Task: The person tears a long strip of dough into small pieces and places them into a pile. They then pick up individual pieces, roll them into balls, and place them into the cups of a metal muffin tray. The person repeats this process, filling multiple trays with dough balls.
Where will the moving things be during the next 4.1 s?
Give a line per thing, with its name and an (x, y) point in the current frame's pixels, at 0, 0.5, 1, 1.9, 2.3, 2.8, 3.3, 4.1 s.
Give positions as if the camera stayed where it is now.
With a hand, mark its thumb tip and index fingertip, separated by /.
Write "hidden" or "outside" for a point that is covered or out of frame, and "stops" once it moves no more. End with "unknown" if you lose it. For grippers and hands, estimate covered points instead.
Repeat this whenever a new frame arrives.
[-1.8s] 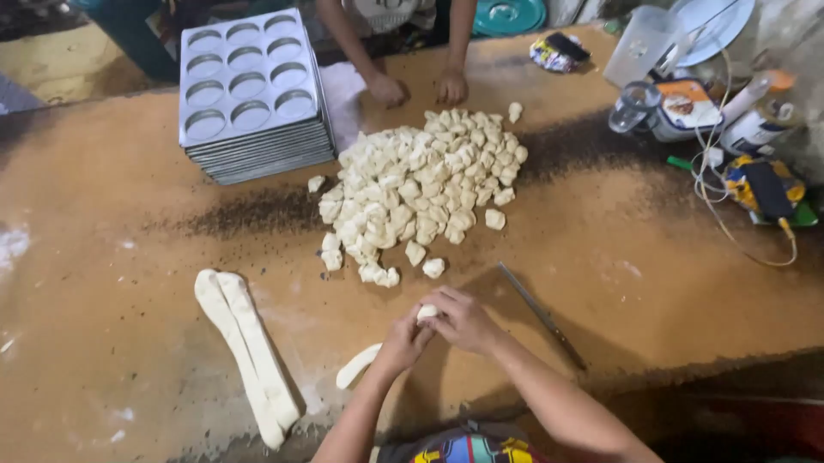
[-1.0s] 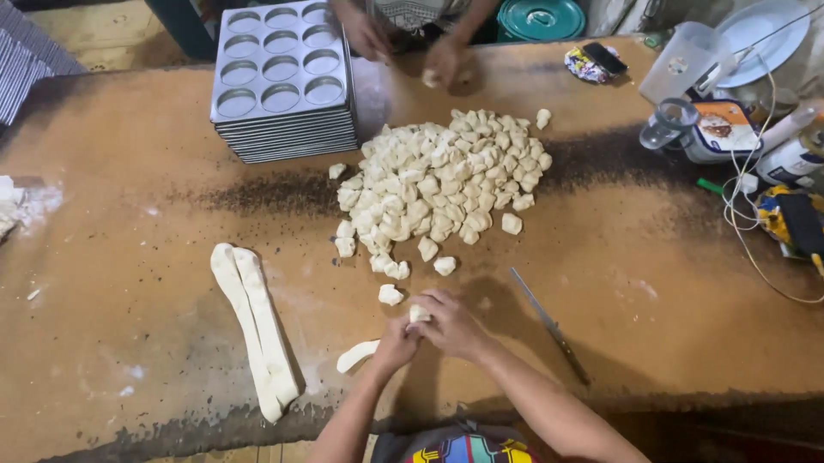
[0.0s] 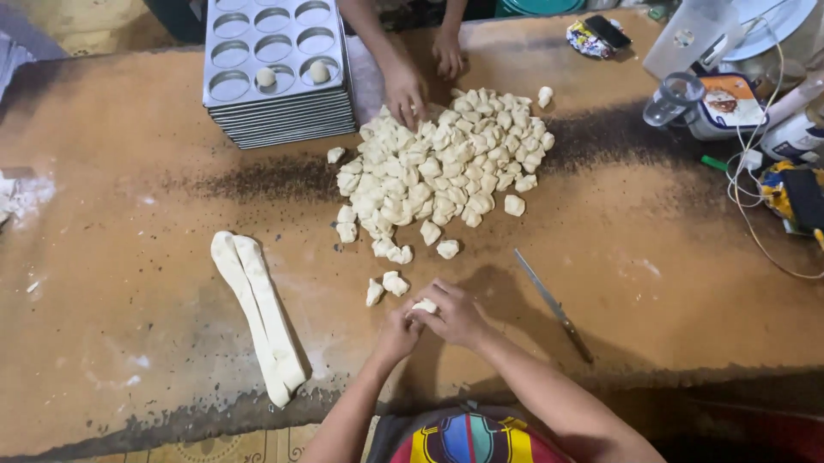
short dough strip: (417, 313) (422, 340) (422, 297) (423, 319) (442, 321) (432, 299) hidden hidden
long flat dough strip: (269, 313) (269, 313) (269, 313) (269, 313) (269, 313) (269, 313) (269, 313) (280, 333)
left hand: (425, 319)/(429, 311) (412, 324)/(412, 273) (425, 305)/(425, 304) (430, 324)/(424, 330) (438, 327)/(437, 336) (434, 315)/(434, 298) (383, 307)/(359, 278) (310, 262)/(335, 255)
right hand: (408, 313)/(411, 302) (418, 307)/(422, 285) (413, 305)/(416, 282) (420, 293)/(429, 298) (437, 286)/(445, 297) (425, 312)/(424, 287) (427, 292)/(438, 248) (330, 299)/(350, 247)

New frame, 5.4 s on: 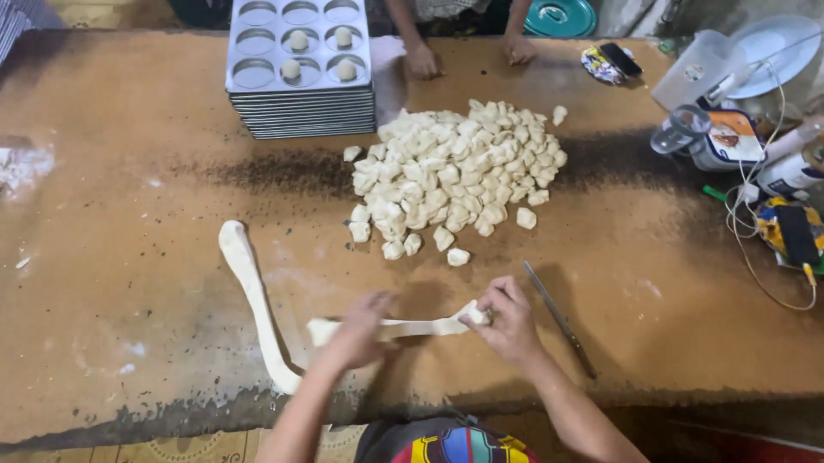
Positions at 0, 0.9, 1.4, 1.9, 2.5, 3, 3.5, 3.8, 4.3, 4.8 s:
long flat dough strip: (406, 328) (417, 333) (391, 328) (402, 329) (405, 333) (381, 324) (372, 319) (399, 323) (391, 333) (409, 326)
left hand: (383, 352)/(395, 298) (489, 325)/(497, 307) (448, 338)/(463, 280) (488, 354)/(500, 350) (501, 359)/(505, 358) (452, 322)/(451, 307) (425, 322)/(426, 271) (461, 318)/(466, 312) (435, 341)/(449, 281) (448, 331)/(445, 337)
right hand: (465, 315)/(484, 312) (494, 326)/(494, 303) (457, 326)/(463, 289) (469, 313)/(480, 297) (470, 307)/(483, 304) (432, 306)/(437, 299) (429, 319)/(425, 312) (457, 315)/(455, 300) (431, 335)/(439, 326) (438, 304)/(444, 301)

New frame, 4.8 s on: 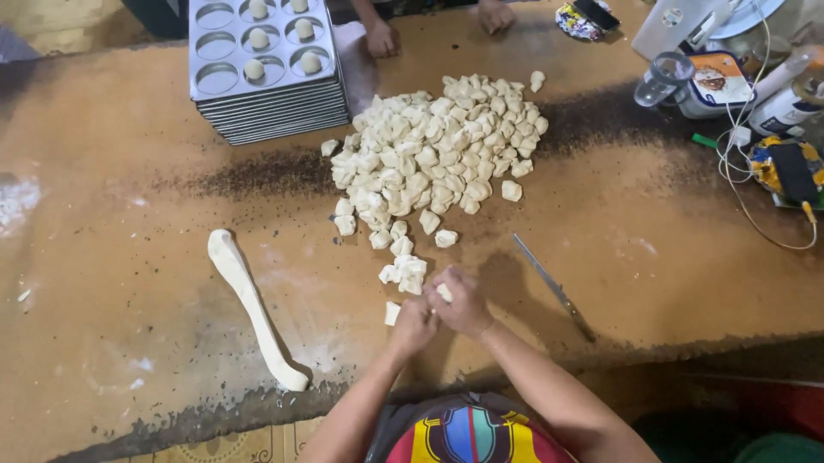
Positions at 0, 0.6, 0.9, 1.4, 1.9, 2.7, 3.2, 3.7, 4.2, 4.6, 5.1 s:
long flat dough strip: (400, 313) (435, 295) (444, 302) (424, 285) (432, 291) (419, 280) hidden hidden hidden hidden hidden
handful of dough pieces: (404, 271) (404, 271) (404, 271) (404, 271) (404, 271) (404, 271) (404, 271) (429, 226) (572, 118) (542, 125) hidden
left hand: (438, 313)/(435, 319) (439, 300)/(440, 284) (451, 311)/(446, 314) (423, 298)/(428, 263) (428, 319)/(425, 259) (415, 294)/(429, 257) (439, 301)/(429, 313) (425, 245)/(429, 217) (485, 277)/(486, 235) (351, 297)/(341, 282) (254, 240)/(247, 237)
right hand: (421, 288)/(427, 284) (432, 302)/(431, 278) (435, 291)/(447, 290) (428, 282)/(425, 279) (426, 301)/(430, 277) (414, 285)/(411, 272) (430, 290)/(439, 242) (435, 244)/(426, 209) (542, 151)/(583, 126) (459, 302)/(459, 291) (376, 317)/(375, 301)

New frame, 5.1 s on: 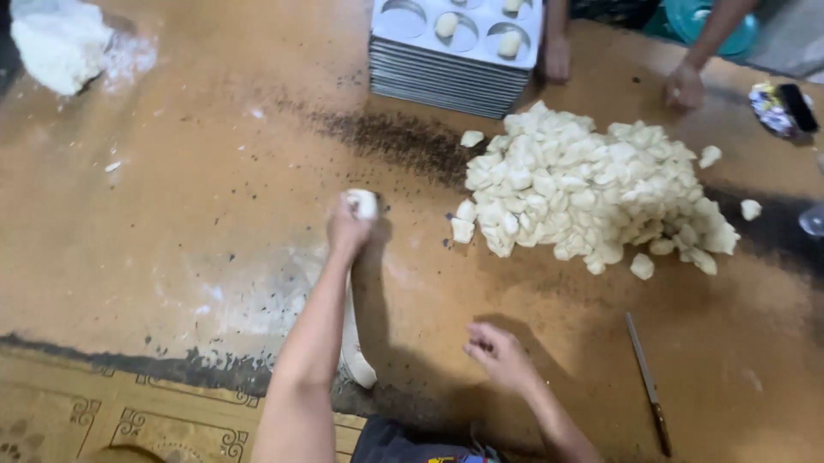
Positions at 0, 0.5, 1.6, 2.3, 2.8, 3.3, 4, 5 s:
long dough strip with rounded ends: (350, 293) (568, 356) (525, 355) stops
long knife: (648, 382) hidden (781, 380) outside stops
clear plastic mug: (812, 219) (812, 219) (812, 219) (812, 219) (812, 219) outside outside outside
left hand: (369, 213)/(360, 204) (688, 380)/(716, 366) (606, 417)/(582, 389) (595, 403)/(591, 368) (601, 390)/(588, 370) (588, 390)/(574, 380) (603, 409)/(590, 394) (601, 429)/(585, 414)
right hand: (467, 348)/(467, 326) (771, 405)/(736, 324) (775, 417)/(777, 427) (707, 411)/(700, 405) outside outside outside outside

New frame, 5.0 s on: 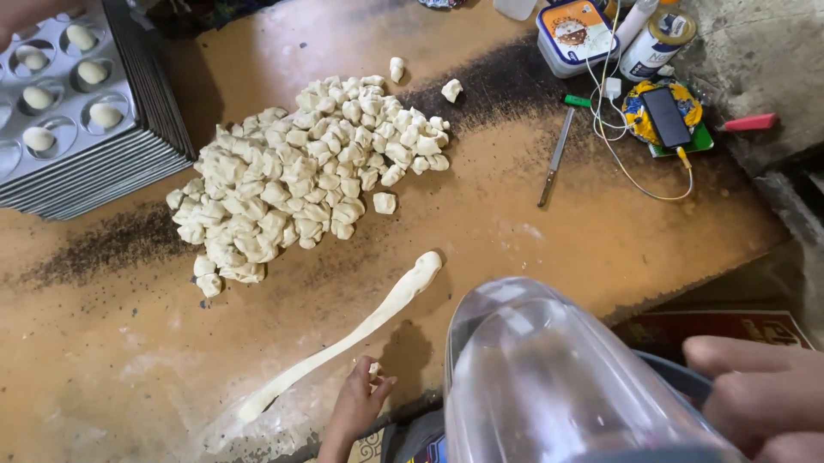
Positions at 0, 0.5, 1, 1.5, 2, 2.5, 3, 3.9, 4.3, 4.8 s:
long dough strip with rounded ends: (345, 343) (345, 343) (345, 343) (345, 343) (345, 343) (345, 343) (345, 343) (339, 383) (318, 382) (320, 382)
clear plastic mug: (566, 379) (598, 310) (618, 266) (520, 146) (532, 47) (533, 34) (524, 51) stops
left hand: (393, 377)/(381, 371) (404, 367)/(389, 359) (417, 354)/(401, 350) (417, 346)/(398, 340) (400, 343)/(381, 339) (408, 312)/(393, 311) (451, 337)/(453, 316) (407, 346)/(395, 311) (367, 332)/(352, 323) (367, 358)/(352, 334)

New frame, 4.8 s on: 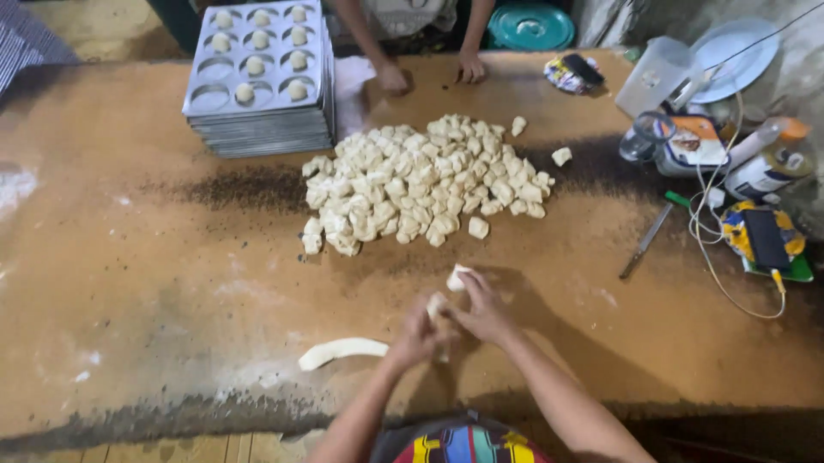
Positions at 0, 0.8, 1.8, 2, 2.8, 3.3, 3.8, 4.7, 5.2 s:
long dough strip with rounded ends: (384, 350) (394, 346) (374, 345) (382, 345) (357, 335) (363, 345) (356, 339) (411, 320) (421, 310)
left hand: (454, 330)/(448, 304) (480, 350)/(493, 343) (432, 311)/(435, 296) (455, 346)/(457, 349) (401, 332)/(404, 285) (428, 335)/(435, 338) (394, 327)/(392, 328) (414, 336)/(417, 280) (435, 323)/(437, 327)
right hand: (447, 314)/(454, 280) (461, 298)/(473, 292) (426, 311)/(422, 298) (441, 299)/(454, 298) (409, 317)/(415, 291) (417, 302)/(428, 289) (389, 320)/(380, 308) (411, 329)/(411, 314) (418, 306)/(422, 295)

